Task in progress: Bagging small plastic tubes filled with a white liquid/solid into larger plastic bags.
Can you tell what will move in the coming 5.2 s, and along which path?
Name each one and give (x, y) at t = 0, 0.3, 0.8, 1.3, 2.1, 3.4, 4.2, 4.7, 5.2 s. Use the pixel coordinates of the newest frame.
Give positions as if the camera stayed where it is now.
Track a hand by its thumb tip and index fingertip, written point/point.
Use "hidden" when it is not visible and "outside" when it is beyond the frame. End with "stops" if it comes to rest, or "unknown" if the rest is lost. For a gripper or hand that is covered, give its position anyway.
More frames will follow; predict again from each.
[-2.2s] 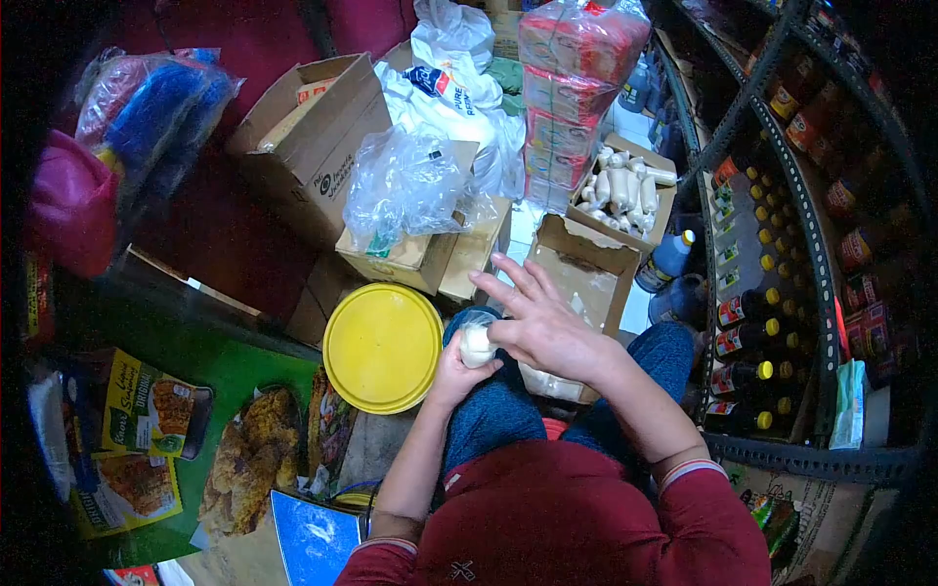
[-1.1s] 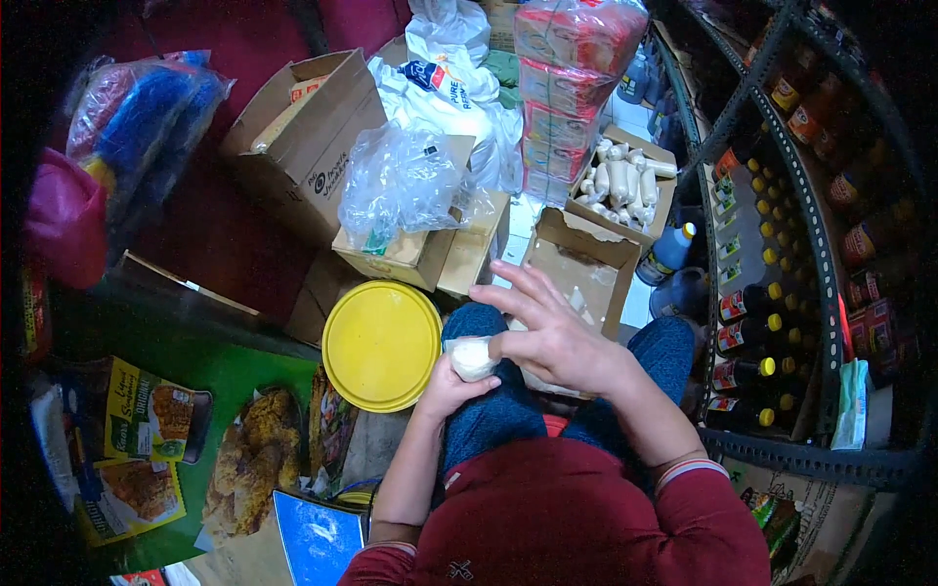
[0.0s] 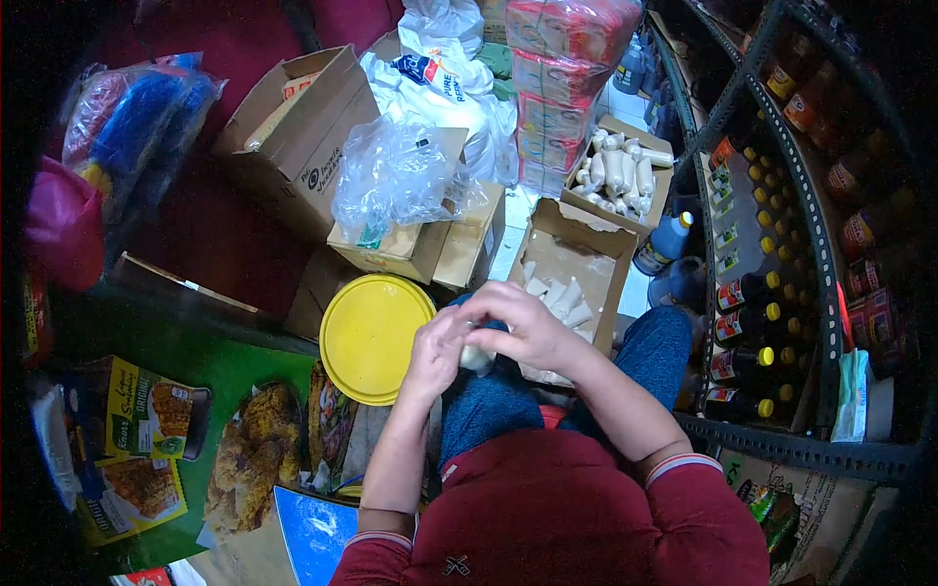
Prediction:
small plastic bag of white sugar: (475, 355) (472, 365) (460, 346) (461, 334) (466, 370) (473, 376) (463, 305) (464, 345) (455, 347)
left hand: (470, 328)/(475, 329) (459, 327)/(465, 348) (454, 323)/(456, 331) (452, 320)/(454, 322) (462, 340)/(464, 348) (490, 360)/(475, 320) (473, 351)/(449, 308) (494, 390)/(475, 328) (482, 365)/(473, 317)
right hand: (471, 347)/(461, 322) (457, 393)/(463, 343) (468, 390)/(482, 313) (507, 372)/(532, 294) (453, 393)/(456, 350) (459, 356)/(462, 343) (428, 257)/(443, 237) (447, 325)/(453, 317) (448, 340)/(458, 334)

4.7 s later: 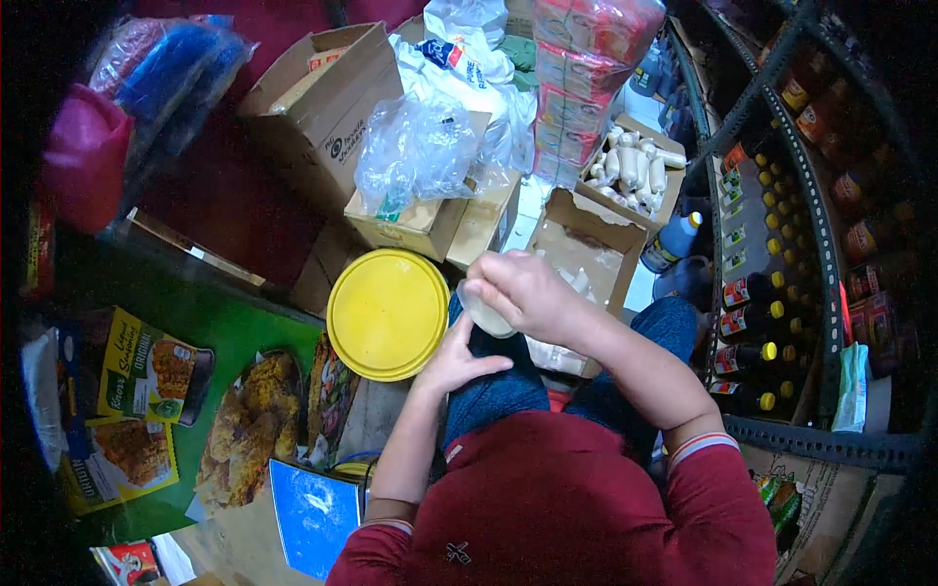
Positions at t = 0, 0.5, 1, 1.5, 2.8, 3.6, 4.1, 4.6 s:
small plastic bag of white sugar: (487, 311) (473, 316) (490, 316) (488, 327) (504, 307) (520, 292) (514, 292) (496, 292)
left hand: (507, 365)/(491, 302) (497, 338)/(491, 290) (496, 303)/(500, 289) (493, 308)/(501, 303) (502, 302)/(507, 291) (528, 289)/(524, 272) (486, 256)/(495, 254) (437, 242)/(449, 246)
right hand: (472, 289)/(477, 283) (469, 306)/(480, 302) (474, 275)/(480, 270) (480, 296)/(479, 288) (500, 277)/(492, 280) (526, 230)/(516, 233) (555, 229)/(537, 218) (534, 328)/(519, 280)

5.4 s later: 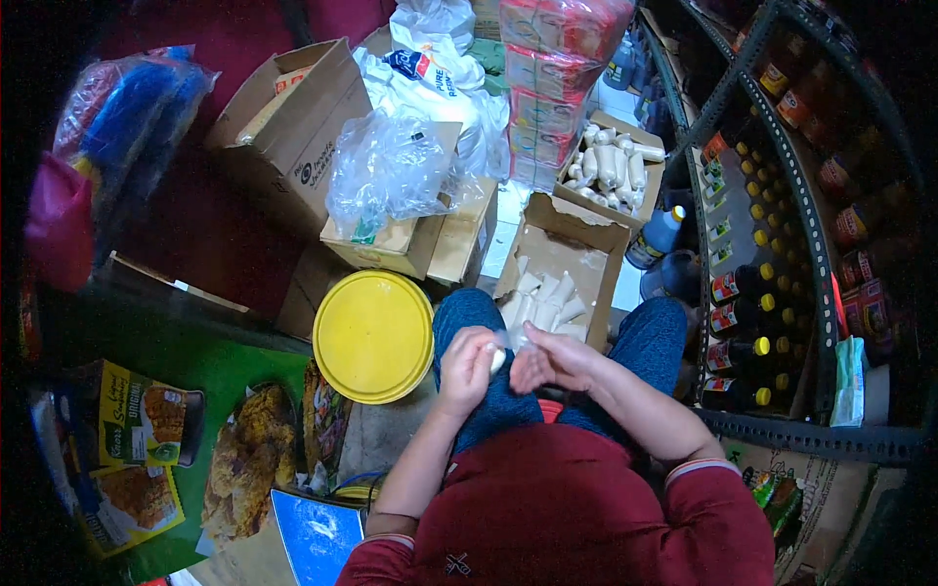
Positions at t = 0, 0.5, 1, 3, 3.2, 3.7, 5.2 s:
small plastic bag of white sugar: (497, 357) (511, 370) (506, 369) (456, 351) (454, 351) (486, 339) (543, 322)
left hand: (491, 344)/(494, 341) (512, 363)/(511, 357) (504, 360)/(504, 358) (445, 348)/(442, 330) (445, 345)/(442, 333) (476, 332)/(484, 331) (496, 340)/(495, 303)
right hand: (527, 327)/(516, 374) (520, 364)/(521, 375) (524, 363)/(531, 362) (453, 355)/(453, 344) (458, 346)/(461, 338) (492, 333)/(495, 327) (542, 315)/(540, 326)

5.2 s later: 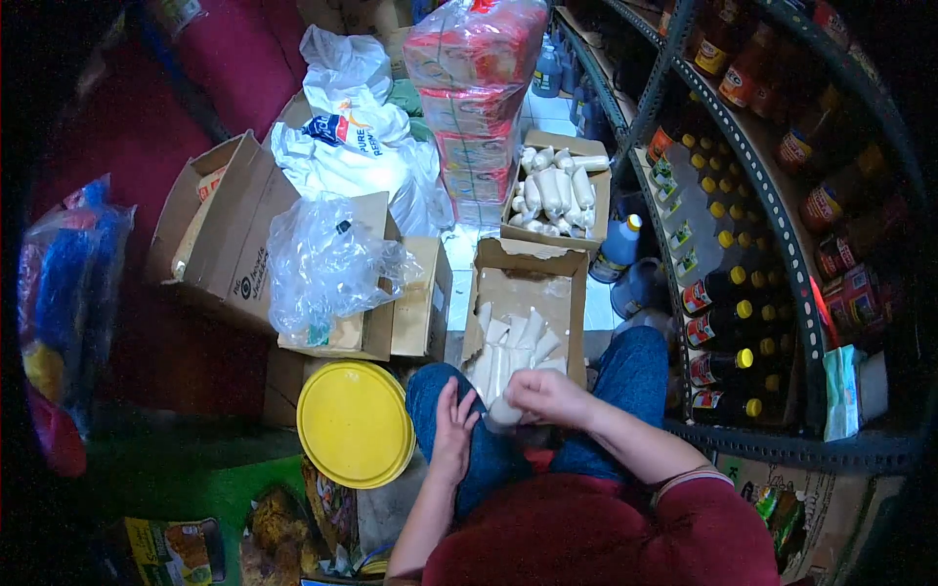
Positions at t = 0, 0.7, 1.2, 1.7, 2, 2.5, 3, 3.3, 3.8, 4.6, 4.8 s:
small plastic bag of white sugar: (504, 412) (511, 217) (522, 198) (520, 201) (508, 202) (511, 211) (519, 202) stops
left hand: (466, 427)/(458, 386) (420, 401)/(444, 383) (419, 401)/(444, 383) unknown
right hand: (506, 394)/(507, 403) (514, 232)/(509, 237) (539, 209)/(533, 211) (530, 182)/(528, 190) (487, 202)/(489, 207) (531, 207)/(525, 213) (538, 173)/(532, 172) (508, 193)/(512, 198) (554, 359)/(556, 350) (500, 424)/(503, 418) (514, 414)/(516, 412)

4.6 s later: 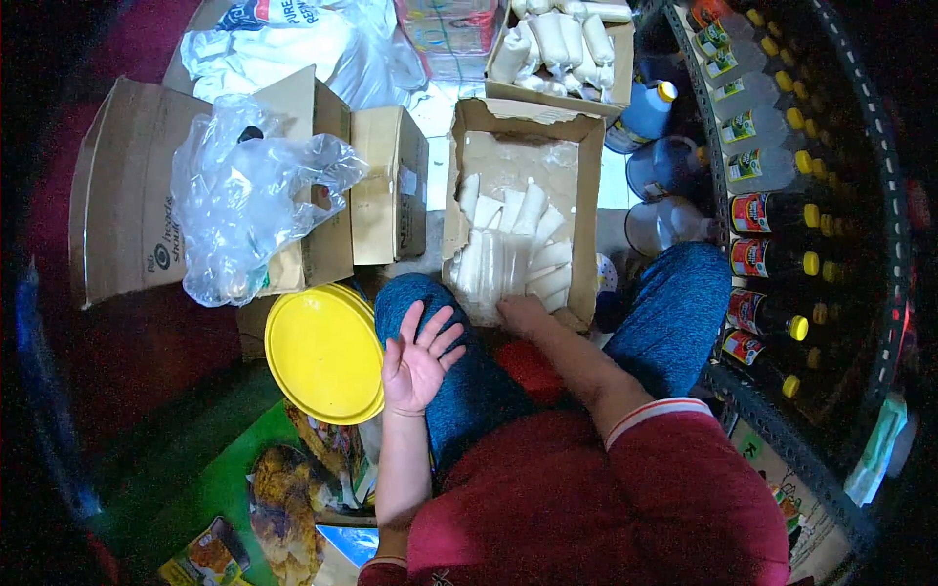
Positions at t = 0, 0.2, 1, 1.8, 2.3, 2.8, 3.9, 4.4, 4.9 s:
small plastic bag of white sugar: (511, 272) (529, 267) (469, 383) (409, 417) (384, 449) (431, 476) (430, 472) (400, 447) (421, 425)
left hand: (388, 337)/(419, 303) (404, 331)/(433, 296) (500, 384)/(459, 313) (456, 398)/(406, 366) (435, 419)/(371, 384) (397, 462)/(399, 453) (399, 464)/(392, 461) (428, 425)/(406, 386) (414, 410)/(414, 397)
right hand: (502, 321)/(505, 312) (517, 306)/(520, 303) (476, 418)/(470, 397) (437, 457)/(424, 443) (408, 496)/(404, 487) (425, 498)/(407, 491) (454, 478)/(442, 449) (395, 479)/(384, 466) (413, 409)/(400, 395)

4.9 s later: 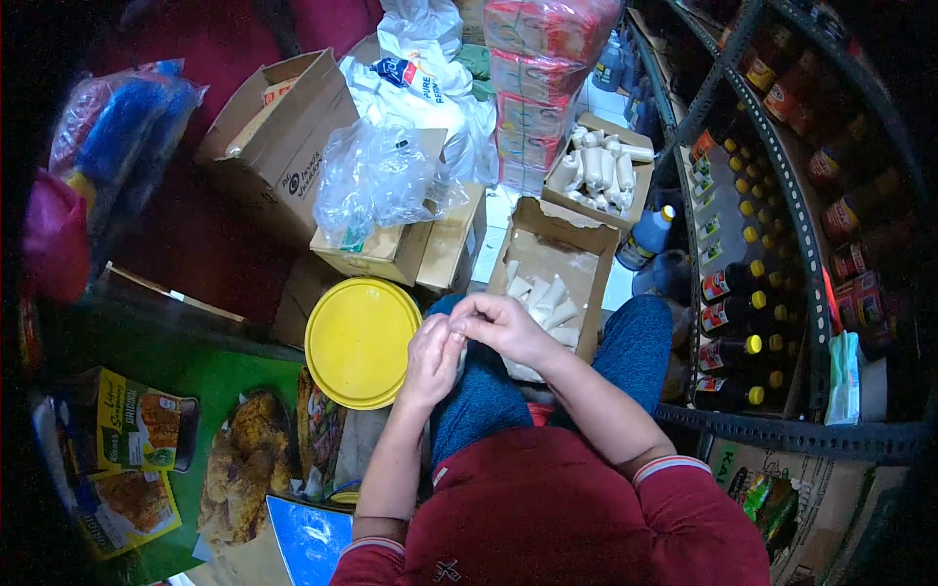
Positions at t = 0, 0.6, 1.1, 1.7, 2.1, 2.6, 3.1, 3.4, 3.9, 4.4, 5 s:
small plastic bag of white sugar: (459, 349) (463, 361) (471, 348) (472, 364) (458, 357) (466, 343) (472, 346) (468, 340) (466, 340) (466, 330) (469, 338)
left hand: (461, 330)/(461, 327) (460, 353)/(462, 346) (466, 337)/(469, 333) (469, 349)/(469, 339) (486, 376)/(460, 324) (477, 331)/(481, 314) (469, 327)/(476, 322) (469, 320)/(479, 316) (470, 329)/(476, 311) (464, 314)/(476, 315) (470, 319)/(480, 319)
right hand: (461, 327)/(453, 319) (456, 380)/(452, 345) (457, 368)/(463, 335) (470, 349)/(464, 339) (455, 346)/(458, 338) (465, 324)/(452, 314) (462, 317)/(460, 312) (478, 299)/(475, 302) (461, 319)/(460, 311) (477, 295)/(475, 299) (472, 298)/(470, 302)

